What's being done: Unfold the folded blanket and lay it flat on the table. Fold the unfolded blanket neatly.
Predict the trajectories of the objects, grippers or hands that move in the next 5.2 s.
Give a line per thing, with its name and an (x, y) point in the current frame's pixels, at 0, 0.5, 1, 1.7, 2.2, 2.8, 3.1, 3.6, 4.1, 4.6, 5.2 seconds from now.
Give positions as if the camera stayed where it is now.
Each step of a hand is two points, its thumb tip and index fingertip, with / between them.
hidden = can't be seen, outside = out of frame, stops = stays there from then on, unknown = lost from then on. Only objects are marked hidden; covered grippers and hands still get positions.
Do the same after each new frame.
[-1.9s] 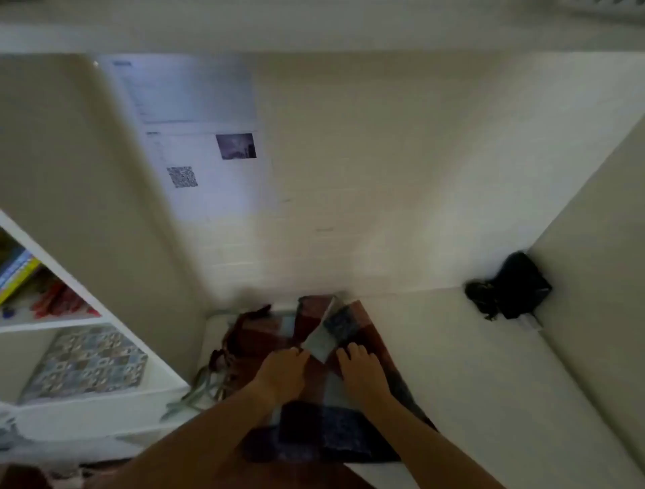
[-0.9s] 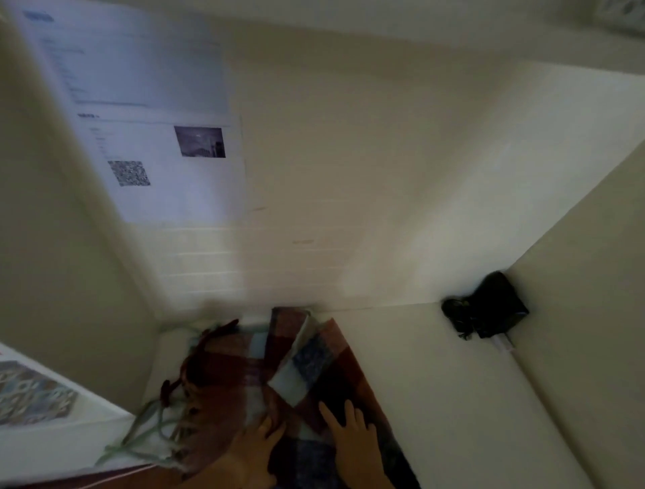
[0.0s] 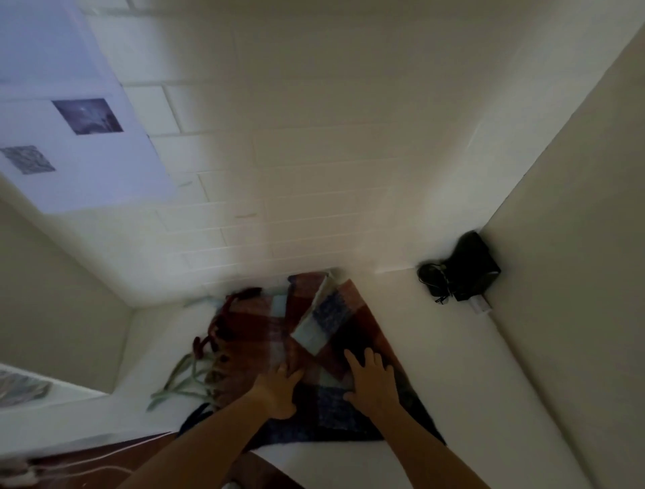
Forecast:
plaid fringed blanket: (307, 368) (309, 367) (304, 369) (339, 357) (338, 355) (332, 356) (329, 356) (302, 366) (305, 370) (315, 363) (315, 363)
left hand: (293, 404)/(301, 364) (266, 391)/(282, 353) (289, 358)/(290, 334) (301, 356)/(305, 331) (308, 360)/(304, 342) (287, 383)/(292, 345) (261, 392)/(283, 360) (189, 360)/(189, 350) (249, 401)/(264, 354) (251, 402)/(264, 344) (261, 410)/(283, 345)
right hand: (344, 391)/(350, 346) (357, 363)/(348, 334) (356, 347)/(355, 321) (440, 326)/(451, 307) (408, 378)/(408, 347) (327, 360)/(333, 358) (357, 329)/(365, 313) (474, 339)/(484, 335) (373, 376)/(361, 344) (378, 354)/(378, 325) (442, 373)/(464, 358)

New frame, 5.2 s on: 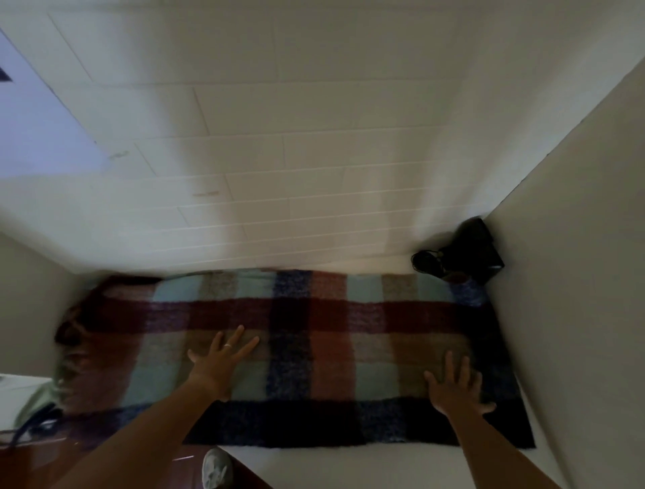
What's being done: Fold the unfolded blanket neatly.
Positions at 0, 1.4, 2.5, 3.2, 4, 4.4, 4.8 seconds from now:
plaid fringed blanket: (292, 358) (292, 358) (275, 346) (221, 355) (171, 362) (180, 358) (238, 355)
left hand: (228, 404)/(256, 336) (230, 367)/(245, 339) (338, 335)/(337, 330) (212, 298)/(207, 282) (81, 321)/(54, 303) (134, 362)/(137, 330) (195, 377)/(200, 320)
right hand: (427, 371)/(452, 355) (357, 355)/(357, 335) (411, 345)/(426, 330) (172, 392)/(174, 364) (28, 414)/(61, 392) (211, 359)/(230, 325) (273, 363)/(293, 328)

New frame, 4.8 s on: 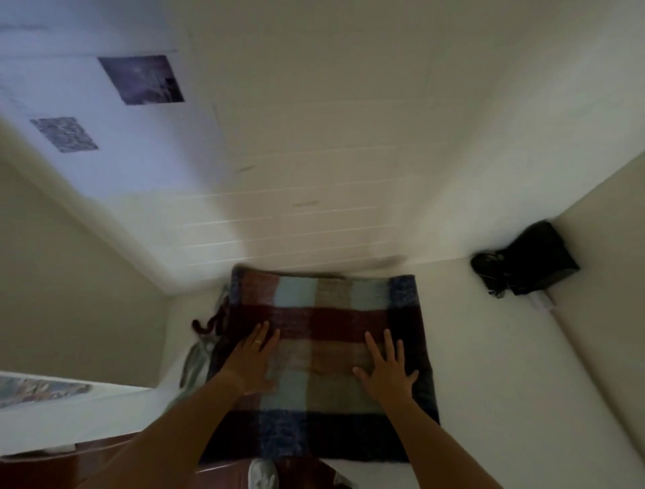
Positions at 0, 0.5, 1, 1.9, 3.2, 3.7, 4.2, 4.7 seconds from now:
plaid fringed blanket: (321, 361) (398, 350) (395, 353) (354, 351) (337, 353) (337, 351) (333, 340) (321, 338)
left hand: (278, 384)/(276, 327) (361, 360)/(356, 312) (339, 385)/(334, 328) (323, 288)/(327, 296) (325, 323)/(343, 304) (320, 325)/(342, 303) (310, 343)/(297, 315) (307, 359)/(299, 323)
right hand: (353, 368)/(369, 333) (430, 354)/(443, 323) (470, 349)/(505, 337) (324, 362)/(335, 327) (328, 378)/(331, 343) (279, 403)/(279, 372) (329, 398)/(338, 398) (337, 377)/(353, 343)

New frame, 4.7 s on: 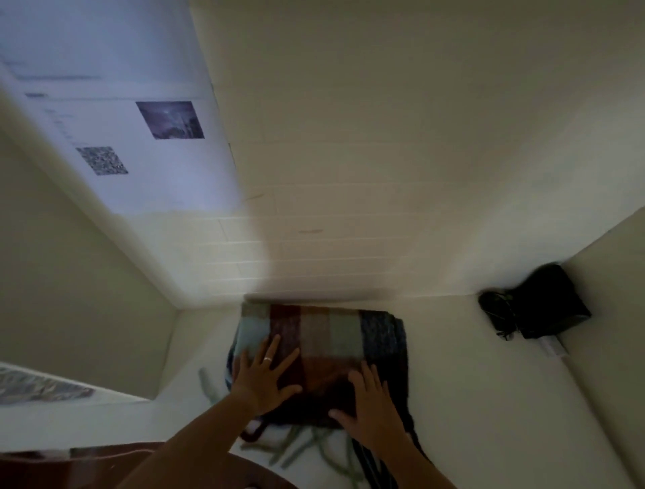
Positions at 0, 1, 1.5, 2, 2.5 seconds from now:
plaid fringed blanket: (319, 365) (261, 352) (241, 352) stops
left hand: (302, 385)/(298, 347) (231, 388)/(231, 340) (217, 390)/(228, 341) (226, 397)/(238, 353) (228, 398)/(240, 350)
right hand: (331, 407)/(351, 374) (280, 384)/(286, 339) (255, 375)/(264, 338) (259, 386)/(264, 348) (257, 380)/(265, 345)

